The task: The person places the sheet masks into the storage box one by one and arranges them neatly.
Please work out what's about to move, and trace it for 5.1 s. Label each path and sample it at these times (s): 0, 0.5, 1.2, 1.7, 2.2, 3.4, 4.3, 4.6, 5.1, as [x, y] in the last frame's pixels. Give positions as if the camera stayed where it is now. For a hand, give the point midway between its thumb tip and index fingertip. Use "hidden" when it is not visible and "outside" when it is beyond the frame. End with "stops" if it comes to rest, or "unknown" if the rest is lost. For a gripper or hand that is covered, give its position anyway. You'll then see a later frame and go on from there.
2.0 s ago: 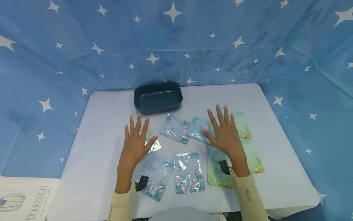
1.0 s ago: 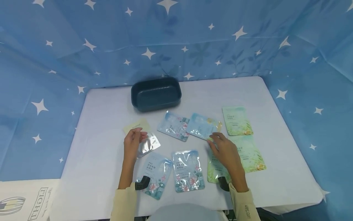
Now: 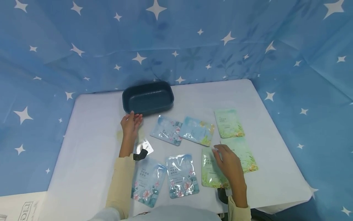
green sheet mask packet: [229, 123] [229, 123] [229, 123] [229, 123] [229, 123] [227, 119] [225, 119] [227, 118] [229, 113]
left hand: [134, 112] [136, 115] [134, 116] [133, 110] [140, 117] stops
right hand: [216, 149] [212, 150] [210, 144] [209, 129] [230, 122] [241, 123] [234, 123] [236, 121] [241, 114]

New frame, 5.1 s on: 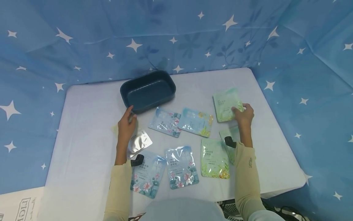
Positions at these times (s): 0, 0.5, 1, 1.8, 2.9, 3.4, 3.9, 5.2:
green sheet mask packet: [228, 105] [224, 99] [207, 97] [178, 102] [160, 102] [159, 99] [154, 99] [153, 99]
right hand: [240, 106] [235, 101] [218, 99] [189, 99] [170, 95] [172, 93] [169, 93] [196, 101]

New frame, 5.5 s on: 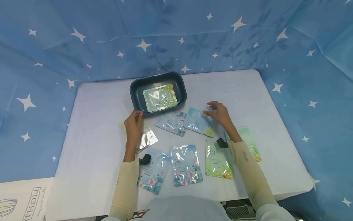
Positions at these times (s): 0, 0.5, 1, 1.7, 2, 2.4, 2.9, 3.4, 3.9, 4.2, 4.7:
blue mask packet with yellow flowers: [200, 122] [200, 122] [200, 122] [200, 122] [201, 121] [203, 118] [203, 111] [203, 104] [188, 99] [182, 99] [172, 99]
right hand: [209, 108] [209, 114] [209, 116] [209, 117] [211, 116] [214, 112] [215, 105] [215, 97] [200, 92] [192, 92] [183, 93]

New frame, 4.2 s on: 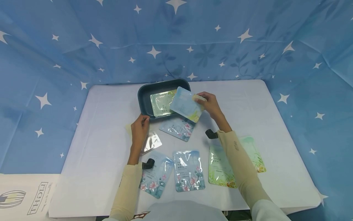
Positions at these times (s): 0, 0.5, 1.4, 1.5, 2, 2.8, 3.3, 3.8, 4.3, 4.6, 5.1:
blue mask packet with yellow flowers: [188, 104] [178, 103] [172, 105] [172, 105] [169, 102] [165, 103] stops
right hand: [198, 98] [189, 98] [187, 97] [187, 97] [183, 94] [178, 101] [189, 111] [190, 122] [190, 125] [191, 124] [194, 126]

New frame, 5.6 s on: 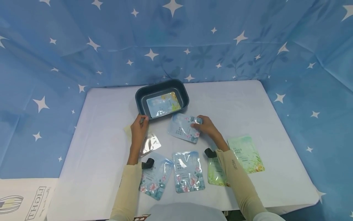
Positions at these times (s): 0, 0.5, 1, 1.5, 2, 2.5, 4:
blue mask packet with pink flowers: [185, 128] [185, 129] [185, 128] [185, 124] [184, 120] [182, 116] [171, 104]
right hand: [196, 124] [195, 124] [195, 123] [194, 118] [193, 114] [190, 110] [184, 102]

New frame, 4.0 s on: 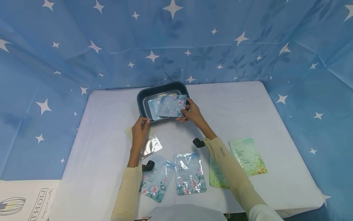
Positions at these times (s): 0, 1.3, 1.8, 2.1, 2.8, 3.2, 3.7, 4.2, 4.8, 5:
right hand: [185, 103] [181, 108] [198, 109] [211, 113] [243, 133] [248, 143] [250, 145] [250, 143] [251, 140] [253, 139]

